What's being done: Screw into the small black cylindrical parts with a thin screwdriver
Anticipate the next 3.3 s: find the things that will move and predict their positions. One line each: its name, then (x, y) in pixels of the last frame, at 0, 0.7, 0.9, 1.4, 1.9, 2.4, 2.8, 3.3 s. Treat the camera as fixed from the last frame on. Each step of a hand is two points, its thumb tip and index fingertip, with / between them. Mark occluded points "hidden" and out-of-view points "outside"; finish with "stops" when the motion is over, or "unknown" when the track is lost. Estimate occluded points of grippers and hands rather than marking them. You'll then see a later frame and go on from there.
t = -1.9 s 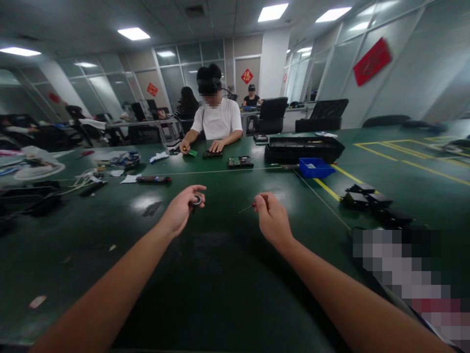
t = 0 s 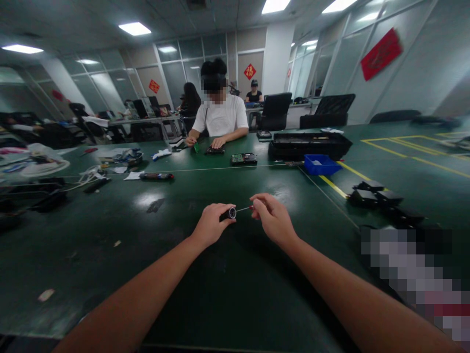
thin red-handled screwdriver: (250, 207) (256, 206) (255, 205) (252, 204) (252, 206) (256, 205) (258, 200) (258, 199)
black cylinder with silver rim: (229, 213) (231, 213) (230, 212) (229, 211) (229, 212) (231, 214) (222, 204) (229, 208)
left hand: (234, 219)/(236, 207) (236, 219)/(239, 207) (236, 219)/(238, 207) (235, 217)/(237, 205) (235, 218)/(236, 206) (234, 219)/(237, 208) (227, 208)/(228, 198) (234, 210)/(238, 207)
right hand: (255, 200)/(250, 202) (267, 193)/(263, 199) (264, 193)/(260, 198) (259, 193)/(256, 200) (257, 196)/(255, 202) (266, 193)/(263, 199) (267, 191)/(265, 195) (268, 191)/(265, 195)

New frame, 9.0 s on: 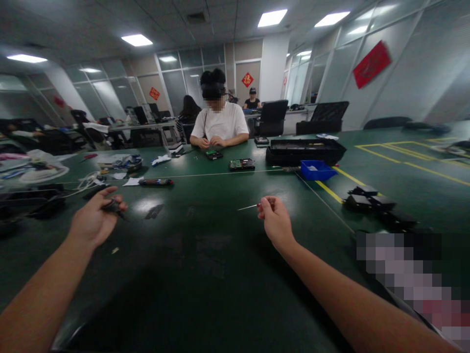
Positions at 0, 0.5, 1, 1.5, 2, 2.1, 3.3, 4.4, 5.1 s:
thin red-handled screwdriver: (255, 206) (254, 206) (249, 214) (247, 208) (247, 210) (247, 210) (256, 210) (250, 208) (250, 209)
black cylinder with silver rim: (111, 207) (216, 203) (225, 217) (225, 216) (226, 216) (226, 216) (232, 220) (227, 215) (227, 215)
left hand: (115, 199)/(115, 190) (218, 209)/(222, 193) (227, 222)/(233, 210) (229, 221)/(233, 210) (231, 221)/(233, 210) (231, 221)/(233, 210) (237, 226)/(240, 214) (232, 220)/(234, 208) (232, 221)/(234, 209)
right hand: (263, 198)/(261, 202) (263, 198)/(261, 201) (253, 201)/(253, 210) (252, 202)/(250, 205) (251, 201)/(255, 216) (251, 202)/(253, 213) (266, 197)/(262, 204) (257, 198)/(254, 204) (257, 199)/(254, 205)

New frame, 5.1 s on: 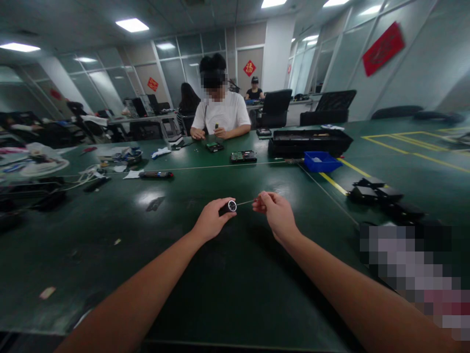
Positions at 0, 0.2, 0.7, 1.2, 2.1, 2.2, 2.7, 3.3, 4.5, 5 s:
thin red-handled screwdriver: (253, 201) (252, 201) (251, 203) (250, 200) (261, 194) stops
black cylinder with silver rim: (228, 207) (228, 208) (230, 209) (228, 206) (229, 203) (228, 204) (214, 202) (197, 200) hidden hidden
left hand: (234, 213)/(235, 201) (234, 213)/(235, 201) (236, 216)/(237, 204) (234, 212)/(235, 200) (234, 208)/(235, 197) (238, 206)/(235, 199) (257, 233)/(258, 225) (204, 188)/(206, 191) unknown
right hand: (259, 191)/(257, 196) (260, 189)/(256, 198) (255, 193)/(252, 201) (258, 192)/(256, 195) (270, 186)/(267, 190) stops

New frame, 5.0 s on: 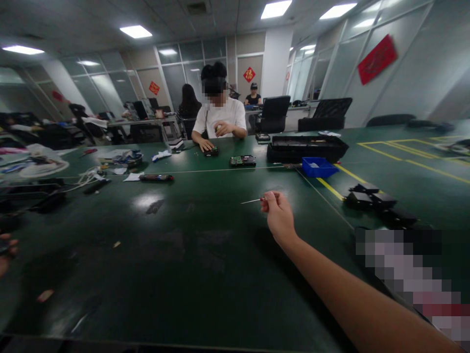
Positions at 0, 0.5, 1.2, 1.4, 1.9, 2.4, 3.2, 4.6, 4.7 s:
thin red-handled screwdriver: (258, 200) (259, 200) (259, 200) (258, 200) (250, 205) (249, 203) (250, 208) (255, 205) (255, 205)
black cylinder with silver rim: hidden (47, 223) (179, 196) (213, 201) (226, 211) (226, 209) (227, 211) (234, 215) (234, 214)
right hand: (267, 192)/(264, 196) (268, 192)/(263, 196) (268, 192)/(264, 196) (266, 193)/(262, 195) (257, 195)/(254, 199) (255, 197)/(252, 201) (256, 201)/(250, 199) (262, 193)/(259, 200) (262, 194)/(259, 199)

